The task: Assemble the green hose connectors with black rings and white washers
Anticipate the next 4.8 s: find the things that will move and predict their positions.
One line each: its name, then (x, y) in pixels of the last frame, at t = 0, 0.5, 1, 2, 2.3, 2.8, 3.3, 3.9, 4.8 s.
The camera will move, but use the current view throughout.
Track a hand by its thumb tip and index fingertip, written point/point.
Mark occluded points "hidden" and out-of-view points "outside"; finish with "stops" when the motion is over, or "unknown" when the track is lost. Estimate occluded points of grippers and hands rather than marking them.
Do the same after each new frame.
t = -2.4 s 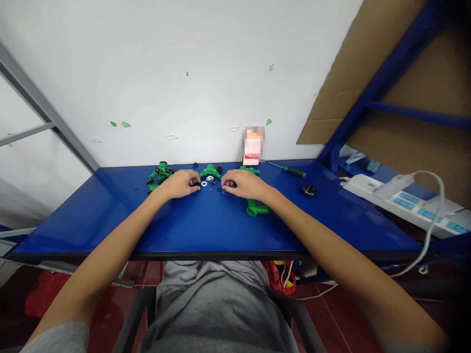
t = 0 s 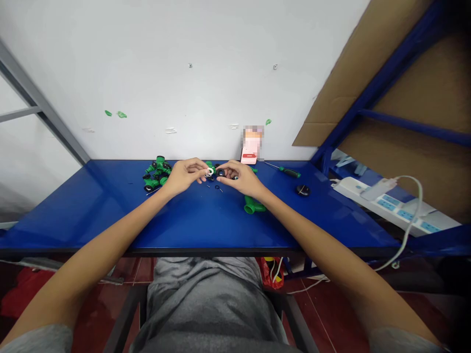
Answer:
large white washer: (210, 172) (200, 180) (199, 181) (197, 183) hidden hidden hidden hidden hidden
small white washer: hidden hidden hidden (210, 173) (215, 175) (219, 174) (220, 171) (221, 171) (224, 169)
left hand: (213, 172)/(208, 171) (200, 178)/(201, 180) (203, 175)/(206, 177) (211, 174)/(209, 172) (213, 173)/(213, 173) (214, 175)/(218, 176) (214, 183)/(223, 175) (211, 181)/(220, 173) (211, 184)/(226, 170)

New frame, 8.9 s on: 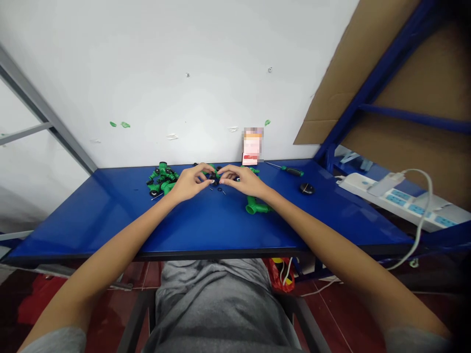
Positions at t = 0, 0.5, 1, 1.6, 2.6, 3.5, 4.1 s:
black connector cap: (216, 176) (187, 164) (192, 166) (197, 169) (216, 172) (214, 172) (214, 191)
green hose connector body: hidden (248, 184) (248, 184) (253, 182) (229, 172) (228, 173) (237, 171)
left hand: (213, 182)/(214, 174) (189, 170)/(188, 165) (195, 170)/(192, 169) (198, 174)/(197, 171) (217, 180)/(214, 170) (212, 175)/(211, 169) (205, 181)/(204, 180)
right hand: (219, 182)/(217, 176) (235, 171)/(231, 172) (246, 171)/(251, 174) (250, 190)/(253, 182) (220, 175)/(226, 174) (220, 176)/(225, 173) (228, 164)/(234, 171)

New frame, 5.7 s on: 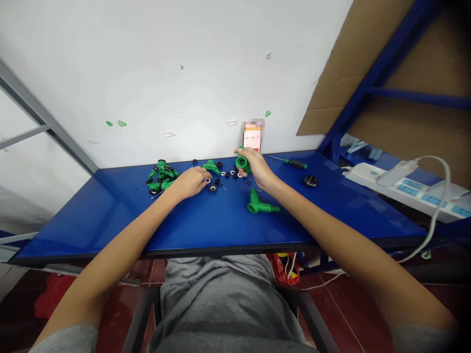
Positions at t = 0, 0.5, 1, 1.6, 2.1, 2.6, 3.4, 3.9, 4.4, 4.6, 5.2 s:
large white washer: (208, 180) (215, 179) (220, 174) (222, 176) (223, 176) (219, 175) (225, 178) stops
green hose connector body: (243, 163) (233, 173) (230, 176) (228, 177) (228, 177) (229, 177) (229, 179) stops
left hand: (207, 181)/(213, 181) (216, 179)/(216, 180) (222, 175)/(217, 178) (223, 180)/(220, 181) (223, 182)/(223, 175) (220, 178)/(222, 173) (226, 185)/(223, 184) (225, 179)/(224, 179) (223, 178)/(219, 177) stops
right hand: (234, 150)/(238, 155) (223, 156)/(224, 166) (219, 159)/(221, 170) (218, 160)/(221, 170) (217, 161)/(220, 170) (219, 159)/(222, 169) (218, 162)/(219, 170) (217, 163)/(219, 171) (216, 163)/(219, 170) stops

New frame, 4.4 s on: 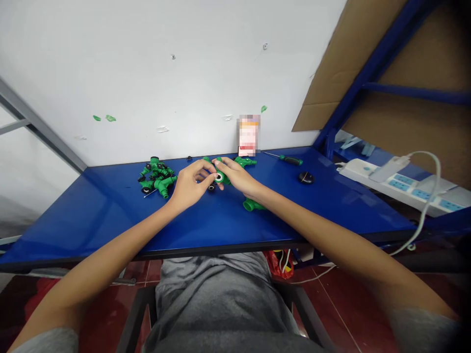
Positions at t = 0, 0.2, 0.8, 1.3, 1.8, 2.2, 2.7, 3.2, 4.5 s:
left hand: (218, 175)/(214, 174) (217, 176)/(214, 174) (219, 178)/(215, 175) (220, 182)/(213, 176) (219, 182)/(212, 177) (220, 181)/(212, 177) (218, 183)/(212, 179) (224, 187)/(225, 170) (215, 178)/(217, 171)
right hand: (211, 159)/(214, 167) (211, 159)/(214, 167) (210, 160)/(211, 165) (208, 162)/(211, 166) (209, 162)/(212, 166) (210, 164)/(213, 162) (209, 165)/(213, 167) (213, 159)/(211, 168) (210, 173)/(200, 170)

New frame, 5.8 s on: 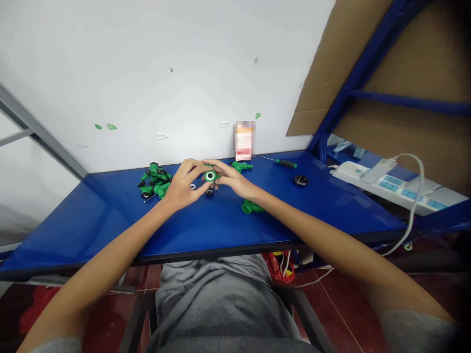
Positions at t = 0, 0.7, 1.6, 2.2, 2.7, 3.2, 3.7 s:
black connector cap: (210, 192) (210, 192) (210, 192) (210, 192) (210, 192) (209, 191) (204, 168)
large white washer: (210, 176) hidden hidden hidden (216, 169) (216, 170) (211, 169)
green hose connector body: (212, 176) (210, 169) (213, 171) (213, 172) (221, 171) stops
left hand: (210, 180)/(213, 172) (209, 177)/(208, 168) (209, 178)/(208, 171) (211, 181)/(209, 170) (200, 184)/(202, 183) (210, 196)/(215, 192) (205, 174)/(203, 165)
right hand: (215, 182)/(202, 165) (210, 180)/(207, 160) (210, 182)/(211, 163) (210, 183)/(212, 162) (214, 167)/(216, 159) stops

